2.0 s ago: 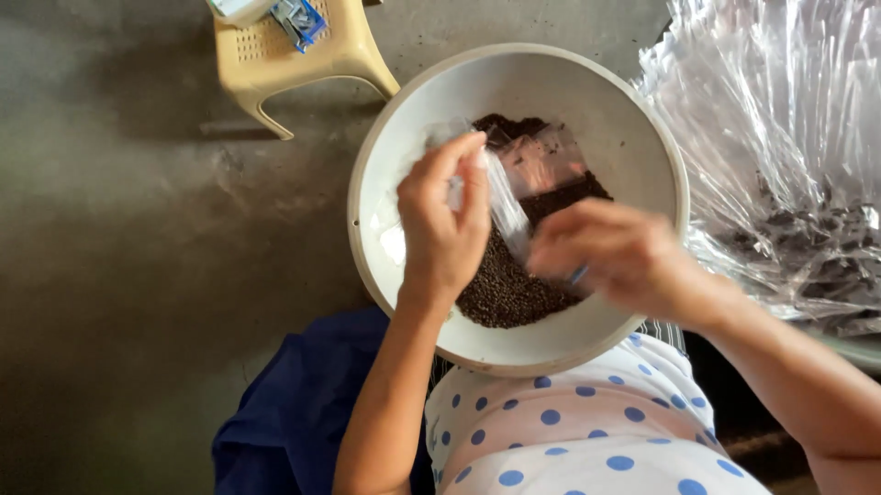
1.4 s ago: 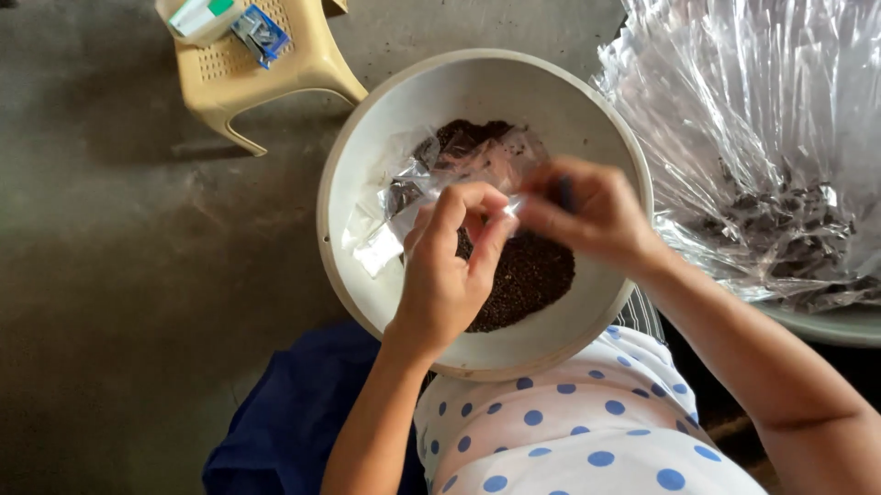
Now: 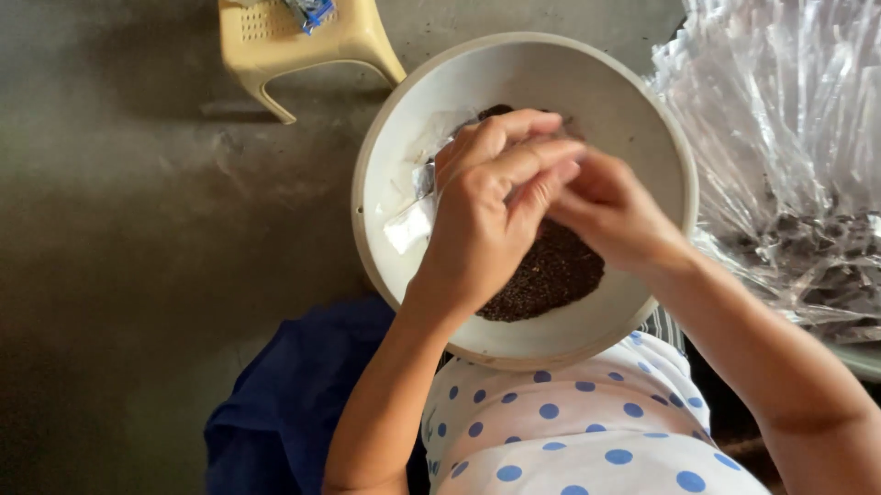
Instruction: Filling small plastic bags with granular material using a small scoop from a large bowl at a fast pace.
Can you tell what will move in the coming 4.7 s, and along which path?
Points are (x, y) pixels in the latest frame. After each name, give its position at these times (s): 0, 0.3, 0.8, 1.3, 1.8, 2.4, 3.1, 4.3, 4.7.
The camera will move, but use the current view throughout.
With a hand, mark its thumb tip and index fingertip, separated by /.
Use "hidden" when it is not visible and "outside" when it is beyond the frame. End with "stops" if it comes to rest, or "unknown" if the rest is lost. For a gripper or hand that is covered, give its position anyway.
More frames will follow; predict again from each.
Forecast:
small blue scoop: hidden hidden (582, 192) (748, 67) (598, 173) (607, 202) hidden (602, 164) (577, 208)
small clear plastic bag: hidden (449, 273) (539, 258) (612, 148) (581, 154) (546, 231) hidden hidden hidden
small clear plastic bag: hidden hidden hidden hidden hidden hidden hidden (543, 266) (551, 207)
left hand: (571, 173)/(572, 151) (519, 263)/(426, 233) (576, 273)/(538, 229) (558, 206)/(562, 213) (535, 195)/(569, 176) (558, 213)/(547, 201) (583, 138)/(583, 142) (566, 276)/(539, 254) (621, 230)/(583, 132)
right hand: (545, 182)/(526, 147) (507, 215)/(495, 202) (594, 149)/(589, 180) (746, 93)/(682, 101) (584, 153)/(576, 135) (558, 219)/(568, 226) (838, 164)/(857, 157) (593, 144)/(584, 171) (567, 208)/(554, 191)

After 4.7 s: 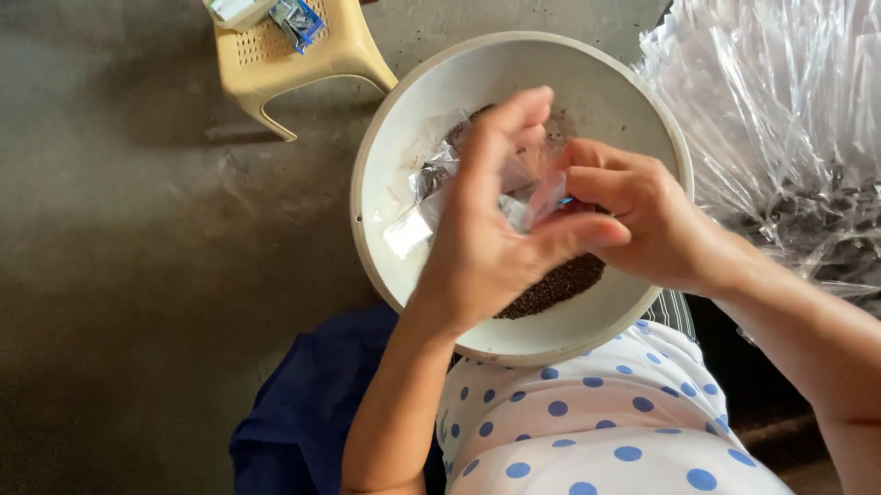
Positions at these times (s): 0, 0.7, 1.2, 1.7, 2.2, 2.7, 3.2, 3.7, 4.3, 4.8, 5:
small blue scoop: (566, 202) (575, 140) (604, 186) (636, 212) (570, 194) (518, 180) (577, 171) (577, 140) (568, 223) (552, 208) (545, 202)
small clear plastic bag: (537, 203) (560, 137) (543, 208) (518, 128) hidden hidden hidden hidden hidden hidden hidden
small clear plastic bag: hidden hidden hidden hidden hidden (461, 217) (536, 274) (546, 262) (520, 213) (486, 198) (495, 176)
left hand: (603, 223)/(560, 127) (546, 190)/(577, 186) (547, 182)/(535, 180) (432, 36)/(430, 38) (563, 157)/(566, 161) (479, 244)/(407, 218) (555, 271)/(533, 249) (534, 213)/(517, 211) (528, 187)/(517, 157) (533, 209)/(506, 188) (516, 193)/(479, 143)
right hand: (556, 203)/(541, 187) (566, 151)/(567, 152) (567, 188)/(569, 202) (608, 208)/(606, 204) outside/(866, 147) (515, 208)/(504, 205) (563, 151)/(561, 174) (576, 158)/(579, 162) (570, 193)/(549, 171) (552, 192)/(541, 190) (552, 186)/(540, 185)

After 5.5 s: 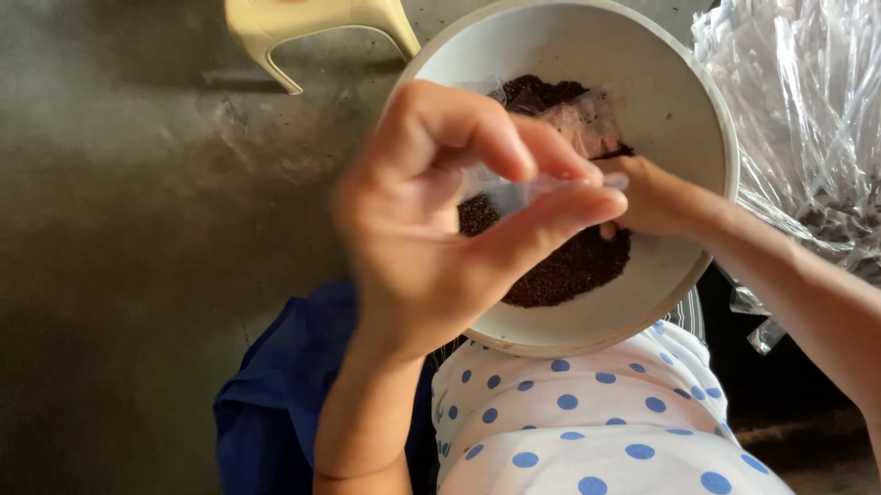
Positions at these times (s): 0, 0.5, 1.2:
small blue scoop: (606, 188) (648, 183) (853, 63)
small clear plastic bag: (530, 190) (586, 241) (667, 135)
left hand: (610, 219)/(530, 181) (630, 249)/(601, 208) (592, 161)/(598, 179)
right hand: (603, 207)/(598, 198) (673, 143)/(657, 163) (772, 70)/(782, 86)

